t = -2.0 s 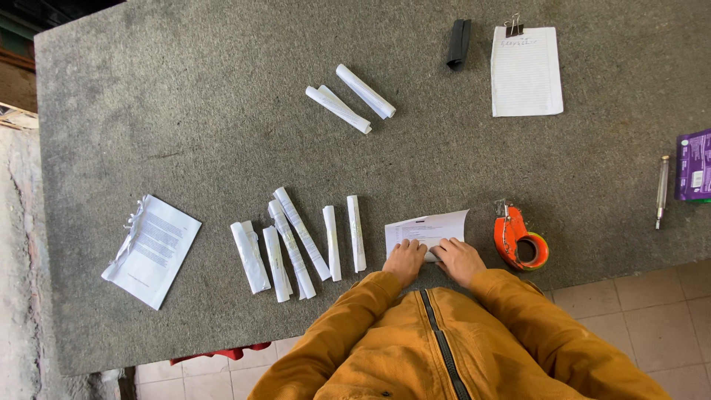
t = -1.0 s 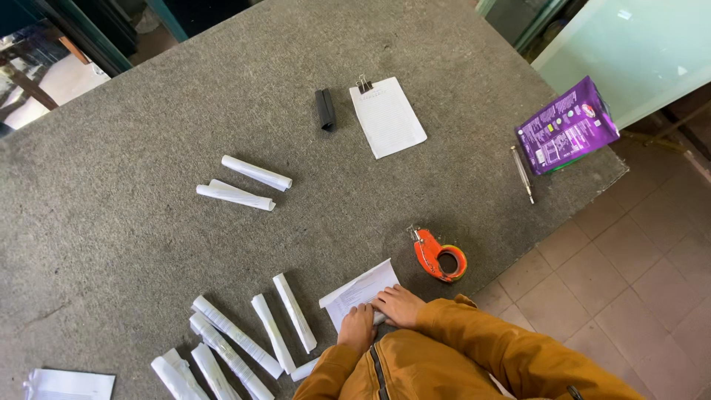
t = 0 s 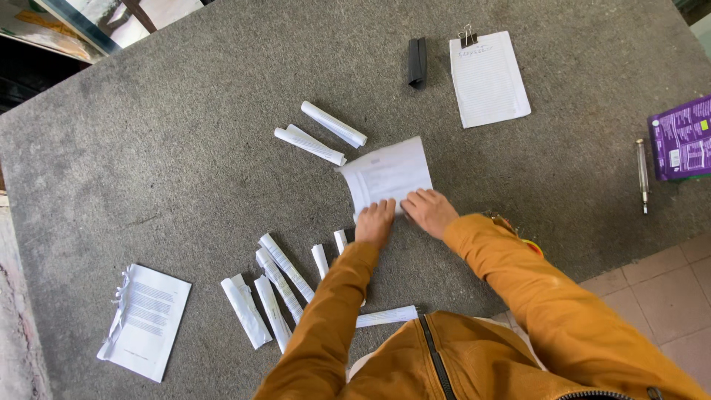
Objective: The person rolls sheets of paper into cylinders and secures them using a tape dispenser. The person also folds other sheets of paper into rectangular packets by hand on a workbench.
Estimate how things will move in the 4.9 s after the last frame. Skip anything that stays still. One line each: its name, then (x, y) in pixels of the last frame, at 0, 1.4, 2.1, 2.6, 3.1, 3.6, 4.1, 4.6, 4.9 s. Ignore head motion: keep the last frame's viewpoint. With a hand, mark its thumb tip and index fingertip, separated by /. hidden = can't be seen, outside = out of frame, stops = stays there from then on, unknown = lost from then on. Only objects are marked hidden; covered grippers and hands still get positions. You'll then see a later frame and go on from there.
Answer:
printed white paper sheet: (388, 180) (397, 213) (394, 214) (394, 228) stops
left hand: (389, 209)/(389, 212) (403, 244)/(399, 240) (393, 240)/(393, 239) (399, 264)/(397, 261) (396, 255)/(398, 252) stops
right hand: (402, 211)/(408, 208) (409, 244)/(413, 236) (406, 239)/(411, 233) (411, 261)/(411, 254) (407, 250)/(407, 245) (409, 255)/(415, 251) (406, 247)/(410, 244) (408, 253)/(413, 248) (405, 245)/(403, 244)

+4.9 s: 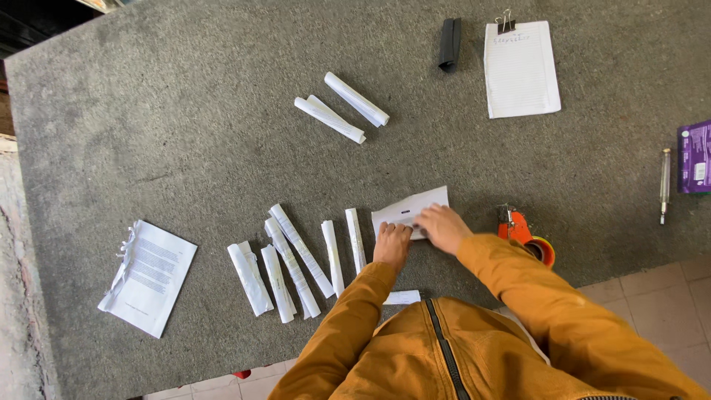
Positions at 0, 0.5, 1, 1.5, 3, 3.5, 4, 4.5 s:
printed white paper sheet: (410, 216) (406, 221) (404, 216) (404, 216) (404, 197) (371, 225) (395, 251) (411, 273)
orange tape dispenser: (521, 234) (521, 234) (521, 234) (521, 234) (521, 234) (520, 237) (461, 293) (464, 302)
left hand: (410, 240)/(409, 235) (404, 239)/(409, 233) (402, 235)/(401, 233) (397, 227)/(400, 226) (394, 215)/(387, 208) (378, 242)/(378, 248) (393, 282)/(387, 269) (400, 311)/(399, 281)
right hand: (418, 229)/(416, 228) (416, 233)/(418, 231) (414, 231)/(415, 231) (413, 225)/(410, 215) (418, 203)/(415, 177) (502, 250)/(527, 248) (478, 314)/(482, 303) (486, 329)/(479, 307)

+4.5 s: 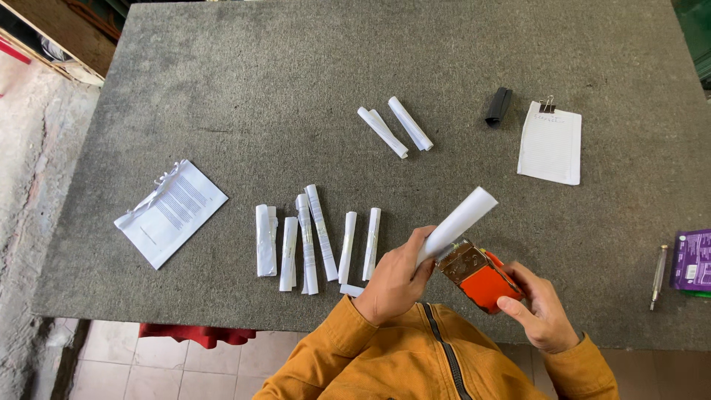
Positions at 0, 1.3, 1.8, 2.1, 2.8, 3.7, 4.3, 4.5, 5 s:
printed white paper sheet: (450, 230) (444, 234) (443, 233) (417, 225) (419, 230) (426, 212) (435, 252) (401, 238) (374, 237)
orange tape dispenser: (481, 279) (475, 281) (472, 283) (480, 286) (434, 259) (495, 260) stops
white paper roll: (354, 291) (354, 291) (354, 291) (354, 291) (354, 291) (354, 291) (354, 291) (354, 291) (392, 275)
left hand: (430, 260)/(437, 235) (427, 249)/(421, 266) (429, 246)/(424, 267) (409, 239)/(416, 248) (415, 239)/(401, 247) (411, 220)/(416, 222) (427, 245)/(434, 248) (401, 243)/(398, 244) (358, 256)/(363, 227)
right hand: (500, 297)/(492, 288) (496, 303)/(494, 278) (491, 307)/(491, 278) (498, 305)/(495, 283) (436, 264)/(457, 273) (440, 235)/(433, 218) (433, 241)/(427, 243) (417, 250)/(414, 238) (411, 294)/(401, 283)

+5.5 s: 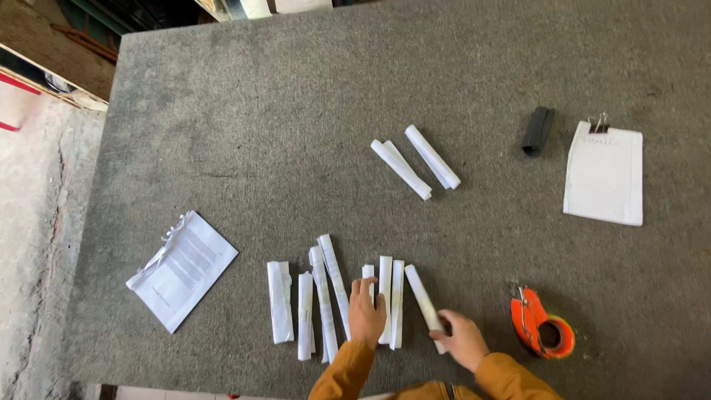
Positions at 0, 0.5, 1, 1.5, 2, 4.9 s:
curled white paper sheet: (401, 169) (395, 161) (402, 240) (468, 311) (481, 339) hidden
left hand: (378, 295)/(377, 282) (351, 334)/(356, 323) (404, 259)/(409, 255) (466, 334)/(463, 339) (465, 342)/(466, 341) unknown
right hand: (430, 334)/(436, 315) (402, 181)/(407, 166) (429, 259)/(427, 251) (494, 337)/(490, 326) (509, 351)/(506, 333) unknown

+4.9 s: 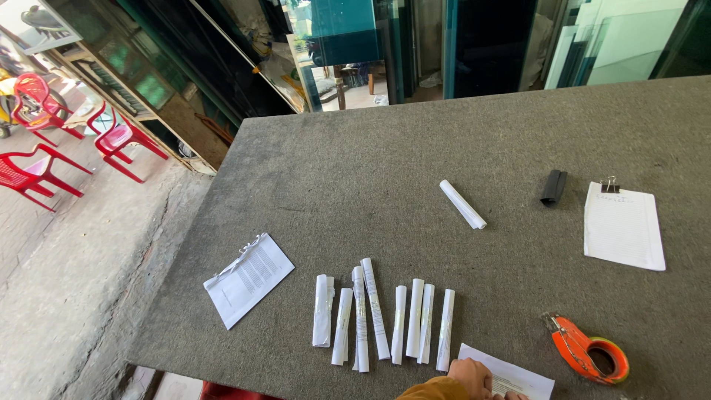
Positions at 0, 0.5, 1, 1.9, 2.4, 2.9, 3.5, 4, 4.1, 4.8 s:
orange tape dispenser: (584, 351) (584, 351) (584, 351) (584, 351) (584, 351) (584, 351) (584, 351) (584, 351) (584, 351) (547, 378)
curled white paper sheet: hidden hidden (490, 372) (497, 380) (494, 377) (486, 374) (490, 370) (491, 363) (502, 355) (493, 329)

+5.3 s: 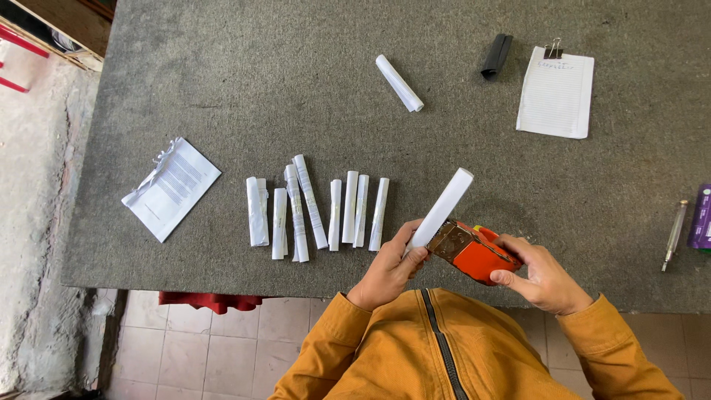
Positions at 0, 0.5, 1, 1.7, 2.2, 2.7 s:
orange tape dispenser: (474, 252) (498, 262) (564, 264) (514, 257) (501, 264) (481, 274)
curled white paper sheet: (440, 211) (445, 210) (436, 198) (476, 208) (465, 219) (434, 237)
left hand: (422, 245)/(431, 224) (431, 248)/(442, 232) (426, 243)/(428, 219) (445, 260)/(454, 225) (441, 246)/(437, 249) (425, 253)/(429, 259)
right hand: (488, 270)/(488, 256) (521, 281)/(515, 266) (601, 288)/(575, 270) (541, 282)/(537, 263) (526, 292)/(524, 260) (505, 298)/(505, 269)

